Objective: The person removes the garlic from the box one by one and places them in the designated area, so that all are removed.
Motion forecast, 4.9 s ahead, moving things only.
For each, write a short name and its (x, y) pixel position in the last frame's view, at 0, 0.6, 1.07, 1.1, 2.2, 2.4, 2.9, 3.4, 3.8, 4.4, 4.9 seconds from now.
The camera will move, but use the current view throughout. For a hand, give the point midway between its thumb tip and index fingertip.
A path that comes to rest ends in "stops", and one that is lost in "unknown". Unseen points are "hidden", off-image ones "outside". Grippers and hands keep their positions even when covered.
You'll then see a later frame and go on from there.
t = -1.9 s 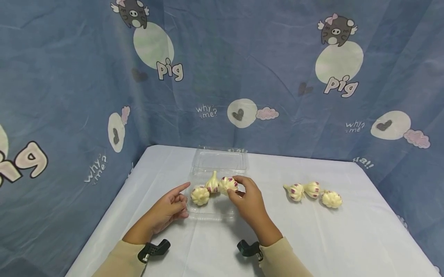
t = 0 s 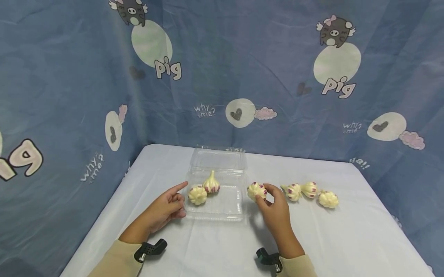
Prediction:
white garlic bulb with purple streaks: (257, 192) (261, 195) (265, 197) (266, 198) (276, 205) (278, 205) (284, 206) (289, 206) (293, 206) stops
right hand: (253, 190) (257, 193) (261, 195) (261, 195) (272, 202) (274, 202) (280, 202) (286, 203) (289, 203) stops

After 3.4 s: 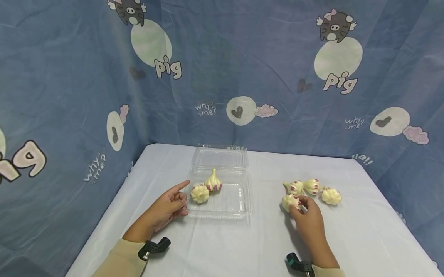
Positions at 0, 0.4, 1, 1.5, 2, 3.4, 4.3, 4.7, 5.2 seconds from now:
right hand: (288, 201) (292, 201) (293, 201) (293, 201) (294, 200) (256, 189) (218, 188) (209, 187) (200, 187)

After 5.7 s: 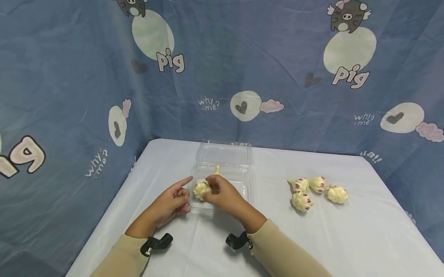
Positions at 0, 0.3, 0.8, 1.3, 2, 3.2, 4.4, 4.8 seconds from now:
white garlic bulb with purple streaks: (203, 190) (203, 192) (202, 191) (202, 198) (203, 198) (208, 187) (229, 178) (240, 177)
right hand: (198, 186) (196, 189) (195, 189) (194, 197) (195, 197) (201, 186) (223, 176) (234, 174)

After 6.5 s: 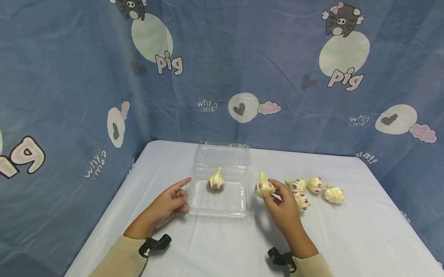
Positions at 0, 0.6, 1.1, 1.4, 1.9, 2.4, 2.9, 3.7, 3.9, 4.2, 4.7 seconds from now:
white garlic bulb with purple streaks: (264, 188) (276, 191) (284, 191) (291, 190) (300, 190) (309, 191) (314, 194) (320, 197) (319, 198) (320, 201) (319, 203)
right hand: (259, 187) (271, 190) (280, 189) (286, 188) (295, 189) (305, 189) (309, 190) (315, 194) (315, 195) (315, 197) (314, 199)

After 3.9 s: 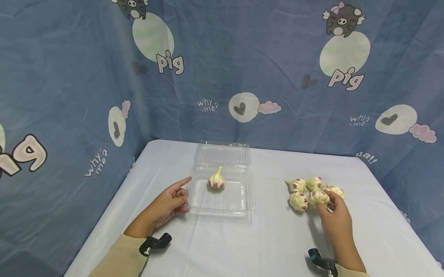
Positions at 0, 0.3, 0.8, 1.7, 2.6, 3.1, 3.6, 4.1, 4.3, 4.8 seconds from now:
right hand: (315, 195) (316, 197) (314, 199) (314, 200) (314, 198) (321, 195) (309, 188) (286, 189) (278, 189) (262, 184)

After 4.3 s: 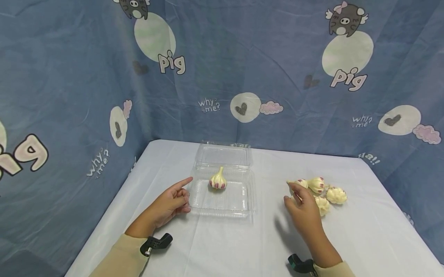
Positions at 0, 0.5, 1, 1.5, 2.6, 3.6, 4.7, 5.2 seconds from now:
right hand: (280, 190) (263, 185) (253, 181) (242, 180) (223, 178) (212, 179) (205, 185) (207, 188)

